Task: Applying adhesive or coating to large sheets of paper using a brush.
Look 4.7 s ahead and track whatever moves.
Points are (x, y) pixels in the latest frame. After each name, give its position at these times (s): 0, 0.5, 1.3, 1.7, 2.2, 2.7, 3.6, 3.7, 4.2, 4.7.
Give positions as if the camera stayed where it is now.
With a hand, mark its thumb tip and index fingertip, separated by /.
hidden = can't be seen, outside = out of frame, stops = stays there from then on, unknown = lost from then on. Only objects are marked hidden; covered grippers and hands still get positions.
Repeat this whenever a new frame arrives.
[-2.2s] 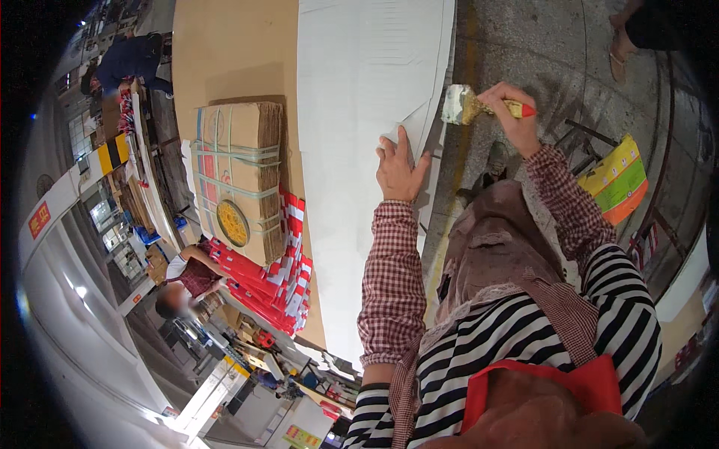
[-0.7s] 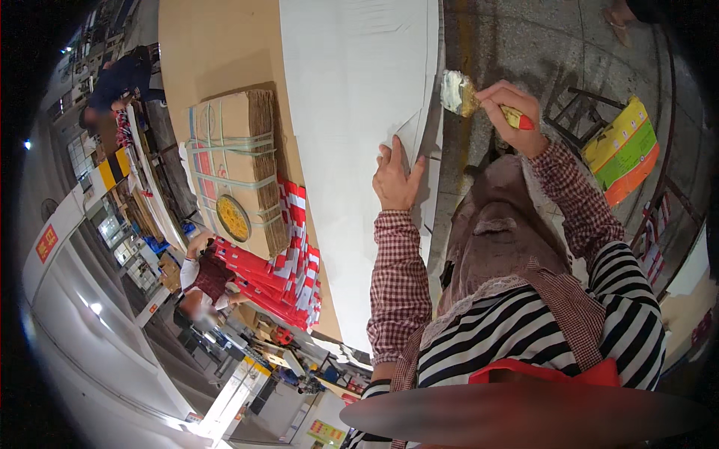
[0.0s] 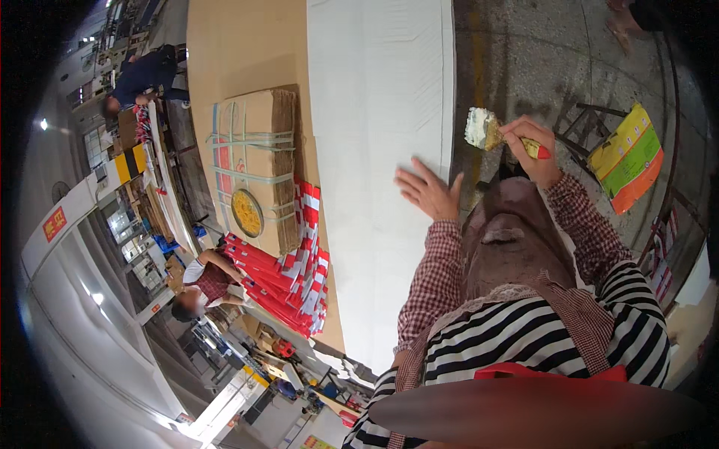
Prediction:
glue brush with yellow and red handle: (502, 135) (492, 130) (496, 170) (498, 180) (479, 160) (482, 191) (473, 193) (472, 200) (483, 219) (550, 147)
long white paper sheet: (380, 146) (368, 132) (380, 127) (376, 138) (368, 142) (372, 142) (370, 140) (368, 140) (389, 141) (407, 87)
left hand: (454, 175)/(412, 160) (431, 186)/(406, 165) (446, 184)/(415, 162) (447, 197)/(408, 184) (432, 205)/(407, 184) (436, 203)/(408, 184) (430, 225)/(407, 206) (428, 225)/(405, 207) (439, 222)/(408, 203) (453, 213)/(411, 204)
right hand: (509, 135)/(509, 135) (497, 129)/(494, 128) (503, 167)/(503, 170) (503, 178)/(503, 179) (483, 158)/(483, 157) (485, 188)/(484, 188) (477, 192)/(477, 191) (475, 200)/(475, 200) (488, 216)/(488, 217) (583, 141)/(567, 127)

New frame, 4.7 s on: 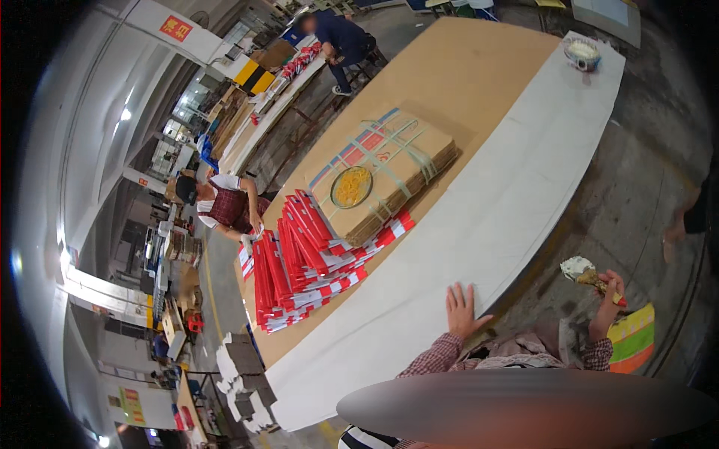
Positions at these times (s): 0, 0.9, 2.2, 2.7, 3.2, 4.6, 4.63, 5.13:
glue brush with yellow and red handle: (593, 280) (617, 155) (578, 47) (576, 43) (581, 48) (569, 34) (570, 35) (505, 130)
left hand: (490, 311)/(469, 282) (462, 215)/(446, 205) (543, 212)/(526, 203) (546, 203)/(530, 194) (547, 208)/(533, 202) (494, 328)/(479, 330) (490, 334)/(474, 336) (409, 342)/(389, 339)
right hand: (615, 280)/(608, 272) (639, 156)/(633, 151) (574, 40)/(576, 40) (572, 38)/(575, 36) (575, 38)/(578, 38) (583, 29)/(580, 26) (583, 30)/(580, 28) (533, 108)/(523, 120)

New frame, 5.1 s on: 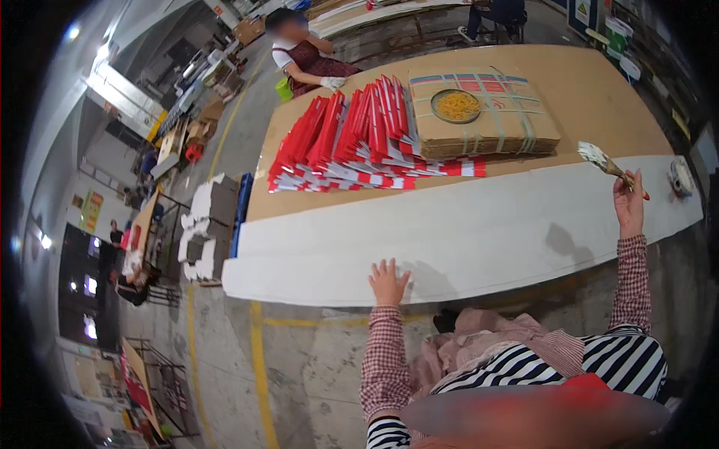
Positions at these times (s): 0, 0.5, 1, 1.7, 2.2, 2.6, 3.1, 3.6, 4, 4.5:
glue brush with yellow and red handle: (611, 168) (554, 213) (462, 342) (429, 353) (443, 346) (446, 355) (467, 332) (477, 326) (478, 354) (499, 342)
long white paper sheet: (483, 230) (483, 230) (483, 230) (458, 241) (465, 243) (470, 242) (476, 237) (476, 237) (482, 242) (492, 237)
left hand: (410, 275)/(392, 261) (399, 286)/(398, 263) (401, 317)/(414, 280) (394, 298)/(408, 270) (392, 303)/(405, 273) (422, 301)/(434, 265) (418, 288)/(434, 264) (416, 291)/(431, 267) (423, 304)/(434, 270) (462, 291)/(475, 256)
right hand: (640, 174)/(628, 174) (588, 233)/(568, 225) (470, 376)/(466, 364) (440, 365)/(432, 357) (451, 355)/(445, 351) (456, 367)/(449, 361) (475, 339)/(467, 334) (488, 331)/(480, 328) (487, 366)/(483, 359) (511, 347)/(503, 344)

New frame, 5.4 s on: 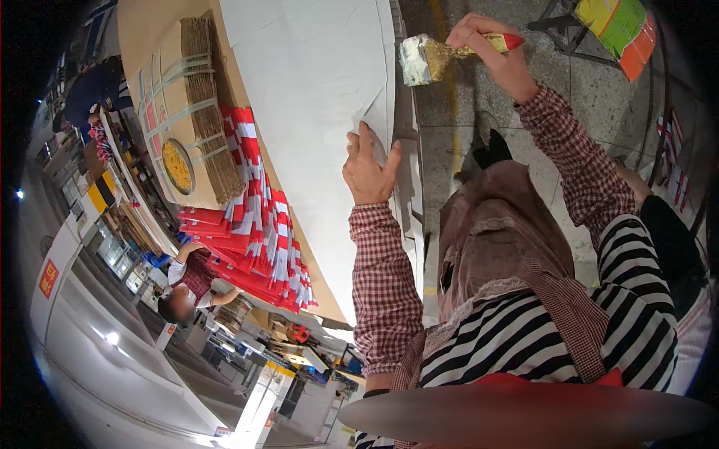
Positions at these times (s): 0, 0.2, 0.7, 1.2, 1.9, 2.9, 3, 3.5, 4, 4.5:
glue brush with yellow and red handle: (454, 54) (452, 70) (457, 65) (452, 53) (475, 102) (467, 140) (470, 139) (464, 140) (457, 157) (471, 190)
long white paper sheet: (311, 101) (311, 102) (312, 106) (312, 105) (326, 106) (326, 115) (326, 114) (328, 117) (326, 122) (331, 116)
left hand: (397, 145)/(360, 124) (396, 144)/(360, 124) (398, 143)/(363, 124) (401, 145)/(363, 126) (415, 165)/(367, 154) (413, 167)/(373, 150) (416, 166)/(374, 150) (411, 195)/(369, 178) (407, 195)/(370, 177) (420, 184)/(374, 174)
right hand: (464, 33)/(462, 48) (459, 47)/(457, 61) (466, 45)/(461, 58) (467, 33)/(458, 45) (487, 87)/(482, 99) (472, 130)/(470, 134) (477, 130)/(474, 135) (470, 136)/(467, 136) (460, 155)/(457, 154) (480, 184)/(478, 187)

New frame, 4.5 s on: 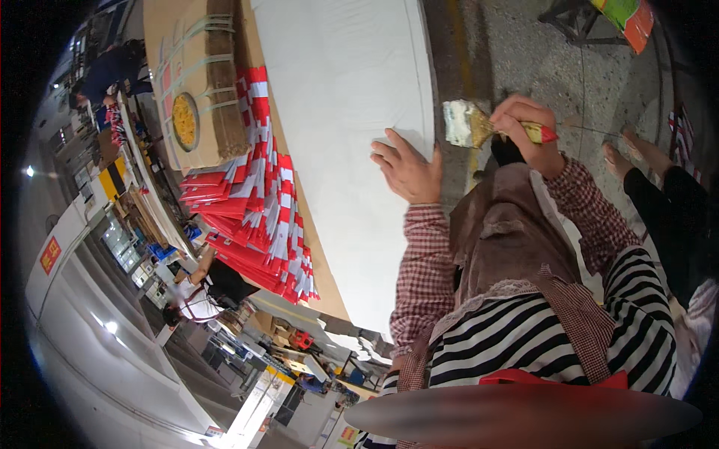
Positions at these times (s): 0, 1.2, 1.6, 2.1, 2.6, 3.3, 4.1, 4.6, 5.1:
glue brush with yellow and red handle: (493, 127) (476, 158) (496, 169) (469, 161) (472, 191) (479, 199) (472, 233) (482, 235) (463, 240)
long white paper sheet: (346, 70) (346, 82) (351, 79) (349, 83) (352, 96) (352, 97) (360, 115) (353, 111) (358, 140)
left hand: (437, 147)/(388, 131) (426, 179)/(388, 160) (440, 191)/(393, 184) (423, 201)/(389, 182) (426, 196)/(390, 179) (429, 227)/(393, 210) (427, 224)/(395, 207) (433, 247)/(397, 243) (421, 256)/(395, 241)
right hand: (503, 119)/(500, 125) (482, 151)/(481, 155) (506, 162)/(504, 167) (474, 156)/(475, 157) (477, 188)/(477, 190) (485, 198)/(485, 196) (474, 231)/(477, 230) (487, 234)/(488, 233) (466, 242)/(466, 240)

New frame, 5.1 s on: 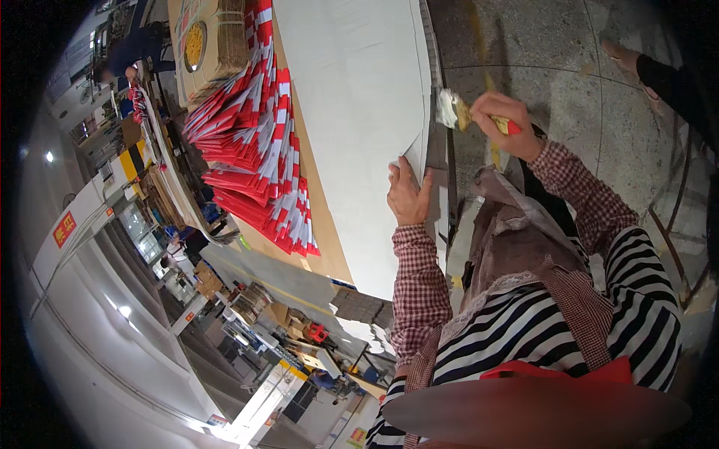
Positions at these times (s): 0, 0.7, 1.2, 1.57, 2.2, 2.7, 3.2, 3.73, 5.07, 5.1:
glue brush with yellow and red handle: (473, 116) (497, 153) (482, 144) (478, 165) (494, 190) (480, 185) (474, 200) (491, 227) (485, 247) (484, 247)
long white paper sheet: (352, 39) (353, 51) (357, 53) (357, 76) (364, 90) (368, 100) (371, 112) (374, 113) (379, 152) (380, 153)
left hand: (430, 172)/(400, 157) (447, 166)/(398, 155) (431, 198)/(401, 178) (427, 198)/(402, 179) (452, 192)/(411, 183) (431, 221)/(406, 204) (433, 220)/(408, 201) (448, 229)/(408, 225) (447, 250)/(407, 248) (446, 250)/(407, 248)
right hand: (476, 117)/(477, 117) (503, 150)/(502, 152) (487, 142)/(486, 141) (483, 161)/(483, 160) (500, 188)/(499, 186) (485, 185)/(484, 182) (477, 198)/(477, 197) (495, 225)/(496, 223) (488, 251)/(491, 247) (487, 252)/(491, 248)

